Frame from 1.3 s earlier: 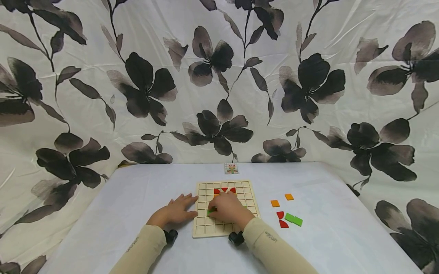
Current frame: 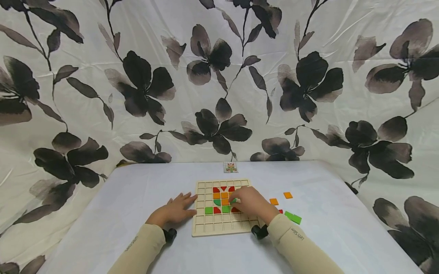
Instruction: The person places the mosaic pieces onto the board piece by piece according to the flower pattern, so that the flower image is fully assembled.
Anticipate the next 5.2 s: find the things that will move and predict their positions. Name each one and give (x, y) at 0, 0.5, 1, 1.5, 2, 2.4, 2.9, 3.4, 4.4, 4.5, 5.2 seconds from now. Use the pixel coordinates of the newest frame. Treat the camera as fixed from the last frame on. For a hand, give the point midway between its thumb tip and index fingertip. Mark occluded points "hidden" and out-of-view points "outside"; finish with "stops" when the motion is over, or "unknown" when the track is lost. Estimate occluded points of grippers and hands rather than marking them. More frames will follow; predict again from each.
green square tile: (289, 215) (289, 215) (289, 215) (287, 215) (283, 209) (261, 207) (238, 212) (227, 217) stops
right hand: (224, 203) (247, 198) (271, 208) (278, 215) (273, 210) (253, 207) (230, 213) (219, 218) (237, 206) (243, 204) (265, 201)

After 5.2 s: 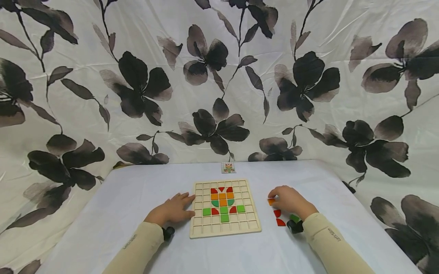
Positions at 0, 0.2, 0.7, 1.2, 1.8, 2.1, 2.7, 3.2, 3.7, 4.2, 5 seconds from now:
orange square tile: (272, 202) (272, 202) (265, 203) (252, 207) (236, 215) stops
right hand: (263, 202) (264, 202) (257, 203) (243, 206) (228, 215) (226, 218) (226, 218) (237, 211) (257, 198) (271, 195) (272, 197)

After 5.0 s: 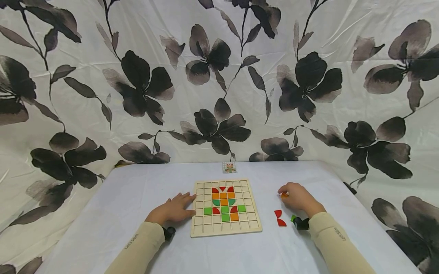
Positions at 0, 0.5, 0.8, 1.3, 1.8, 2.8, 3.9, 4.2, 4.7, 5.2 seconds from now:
orange square tile: (285, 196) (268, 195) (254, 197) (232, 206) (220, 218) (216, 219) stops
right hand: (273, 197) (258, 197) (244, 198) (223, 207) (212, 217) (210, 219) (257, 206) (267, 209) (271, 214) (268, 211)

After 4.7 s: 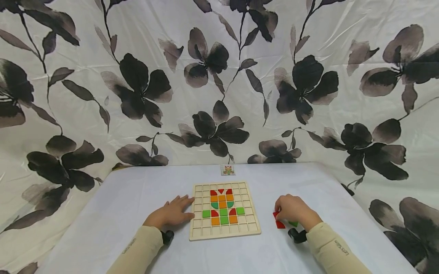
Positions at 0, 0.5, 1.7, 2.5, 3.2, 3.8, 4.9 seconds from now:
red quarter-circle tile: (276, 215) (272, 215) (242, 218) stops
red quarter-circle tile: (280, 225) (280, 225) (280, 225) (280, 225) (280, 225) (278, 223) (245, 216)
right hand: (270, 216) (267, 213) (237, 214) (233, 214) (260, 211) (272, 223) (239, 214)

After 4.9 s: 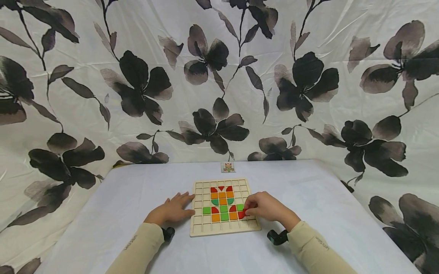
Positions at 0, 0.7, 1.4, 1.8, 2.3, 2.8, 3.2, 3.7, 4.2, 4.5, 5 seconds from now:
red quarter-circle tile: (245, 213) (215, 216) (205, 218) stops
right hand: (239, 211) (210, 217) (201, 218) (201, 218) (201, 219) (214, 211) (238, 207) (265, 208) (285, 218) (290, 218) (280, 218)

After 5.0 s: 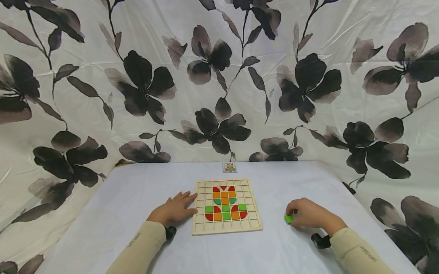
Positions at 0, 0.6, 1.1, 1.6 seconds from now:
green square tile: (289, 219) (248, 215) (230, 226) (227, 225)
right hand: (281, 219) (240, 216) (223, 227) (221, 226)

